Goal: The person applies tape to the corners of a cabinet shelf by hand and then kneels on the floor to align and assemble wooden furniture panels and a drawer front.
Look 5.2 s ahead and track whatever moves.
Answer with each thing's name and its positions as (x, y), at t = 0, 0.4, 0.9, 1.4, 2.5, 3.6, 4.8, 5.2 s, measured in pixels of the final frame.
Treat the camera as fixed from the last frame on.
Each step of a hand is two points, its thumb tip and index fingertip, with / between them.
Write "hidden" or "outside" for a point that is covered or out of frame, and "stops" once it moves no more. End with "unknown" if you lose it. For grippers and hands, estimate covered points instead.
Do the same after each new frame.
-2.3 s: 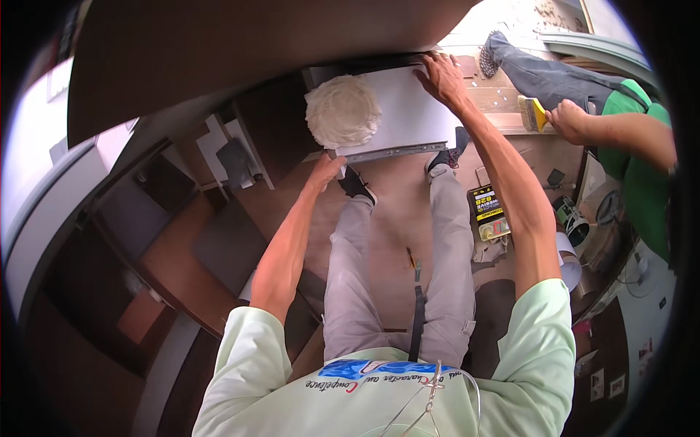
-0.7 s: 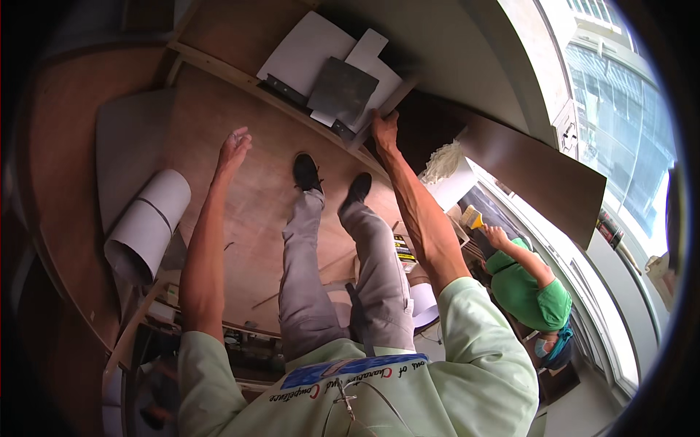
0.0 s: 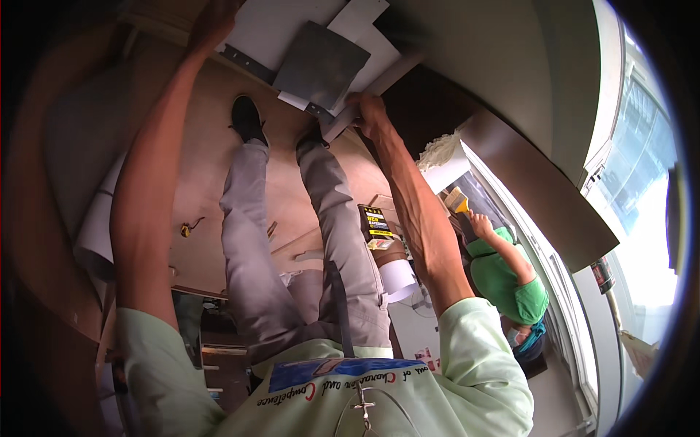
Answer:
white drawer with metal slide and grey laminate offcuts: (301, 49) (310, 47) (324, 54) (321, 54) (311, 54) stops
left hand: (236, 1)/outside (248, 14)/(239, 12) (275, 35)/(266, 30) (264, 26)/(256, 21) (193, 161)/(192, 159) (167, 129)/(159, 125) stops
right hand: (346, 95)/(348, 89) (348, 102)/(350, 95) (376, 121)/(372, 119) (365, 111)/(365, 106) (356, 147)/(383, 132) (232, 37)/(241, 21) (220, 51)/(222, 42) (192, 22)/(197, 11)

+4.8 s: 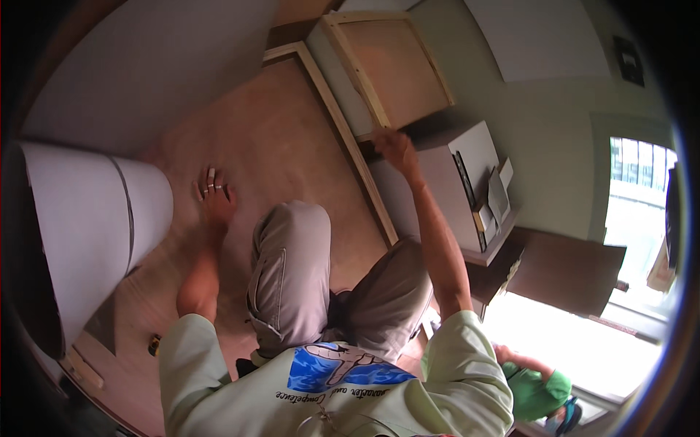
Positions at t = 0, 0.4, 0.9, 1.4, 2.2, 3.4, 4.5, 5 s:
left hand: (228, 187)/(220, 172) (228, 187)/(221, 172) (210, 204)/(204, 187) (201, 217)/(194, 198) (203, 220)/(193, 203) unknown
right hand: (378, 140)/(374, 135) (379, 93)/(383, 90) (361, 94)/(375, 87) (350, 100)/(367, 91) (346, 115)/(363, 90) (349, 117)/(364, 95) (353, 190)/(356, 170) (391, 271)/(387, 261)

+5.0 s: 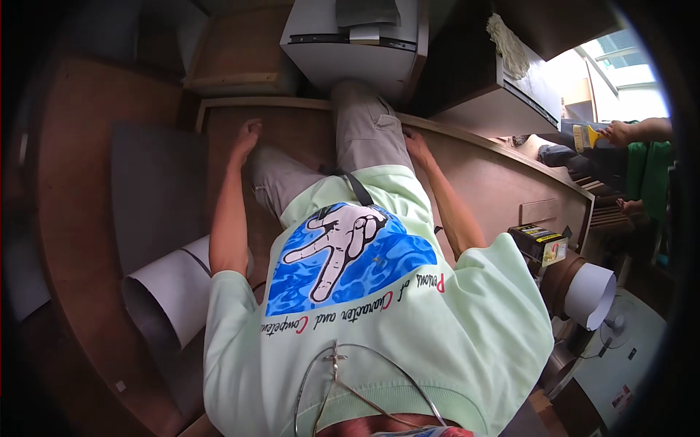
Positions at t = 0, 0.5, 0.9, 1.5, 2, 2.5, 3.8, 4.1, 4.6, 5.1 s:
left hand: (259, 125)/(259, 122) (313, 143)/(313, 139) (299, 140)/(300, 135) (297, 126)/(299, 122) (340, 37)/(349, 33) (433, 20)/(444, 19) (440, 37)/(443, 34) (441, 34)/(442, 32) (440, 36)/(441, 33) (447, 41)/(447, 39)
right hand: (398, 136)/(395, 129) (384, 174)/(379, 169) (390, 172)/(386, 166) (432, 185)/(434, 180) (435, 236)/(445, 237) (428, 227)/(444, 235) (418, 228)/(439, 239) (418, 229)/(437, 239) (421, 231)/(438, 239) (428, 239)/(442, 243)

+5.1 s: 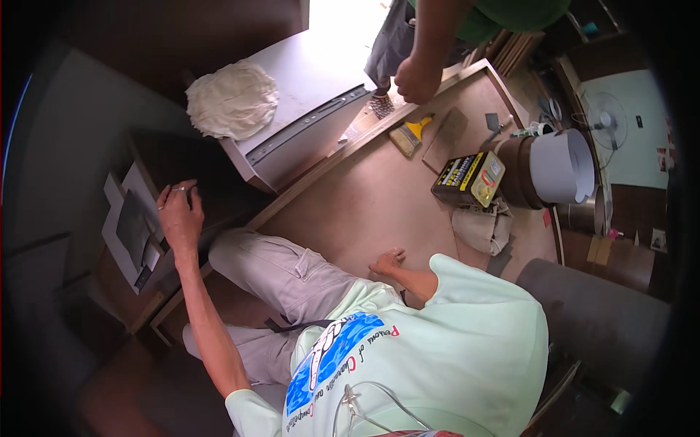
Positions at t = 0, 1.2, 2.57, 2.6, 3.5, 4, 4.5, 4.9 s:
left hand: (191, 188)/(191, 183) (185, 183)/(186, 169) (196, 171)/(198, 158) (198, 171)/(200, 158) (175, 185)/(175, 175) (165, 195)/(163, 189) (151, 177)/(155, 193) (185, 158)/(172, 180)
right hand: (381, 262)/(396, 249) (370, 260)/(379, 256) (386, 217)/(373, 207) (394, 219)/(380, 211) (364, 153)/(357, 147) (350, 98)/(348, 96) (316, 126)/(315, 127) (315, 106)/(318, 104)

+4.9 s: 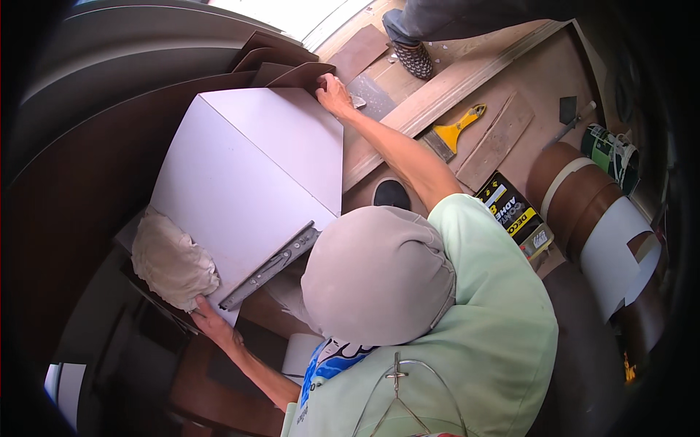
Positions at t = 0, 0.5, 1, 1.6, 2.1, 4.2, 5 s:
brown laminate sheet: (301, 76) (295, 71) (272, 83) (261, 99) (262, 88) (289, 27) (315, 74)
left hand: (197, 296)/(196, 292) (204, 298)/(196, 291) (218, 303)/(211, 298) (229, 308)/(221, 305) (227, 310)/(216, 306) (218, 304)/(207, 303) (210, 303)/(200, 300)
right hand: (318, 90)/(322, 81) (307, 59)/(302, 48) (293, 51)/(280, 32) (286, 72)/(276, 64) (289, 71)/(271, 68) (392, 8)/outside (389, 75)/(373, 66)

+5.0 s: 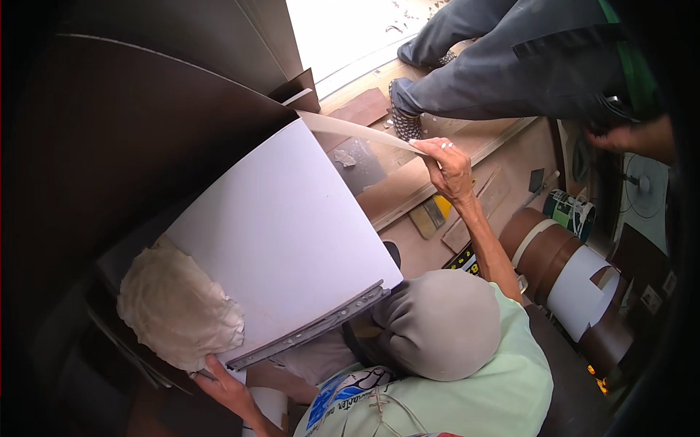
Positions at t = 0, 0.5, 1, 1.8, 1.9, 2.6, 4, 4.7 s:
brown laminate sheet: (359, 131) (324, 85) (298, 95) (306, 95) (306, 94) (288, 119) (357, 104) (364, 119)
left hand: (206, 359)/(186, 352) (203, 358)/(181, 351) (203, 356)/(182, 347) (207, 358)/(187, 354) (207, 359)/(189, 354) (225, 364)/(209, 358) (203, 358)/(185, 353) (200, 357)/(181, 354)
right hand: (427, 149)/(420, 139) (386, 75)/(380, 65) (314, 97)/(309, 88) (323, 90)/(321, 86) (318, 94)/(316, 89) (298, 123)/(284, 112) (436, 108)/(432, 103) (436, 117)/(434, 112)

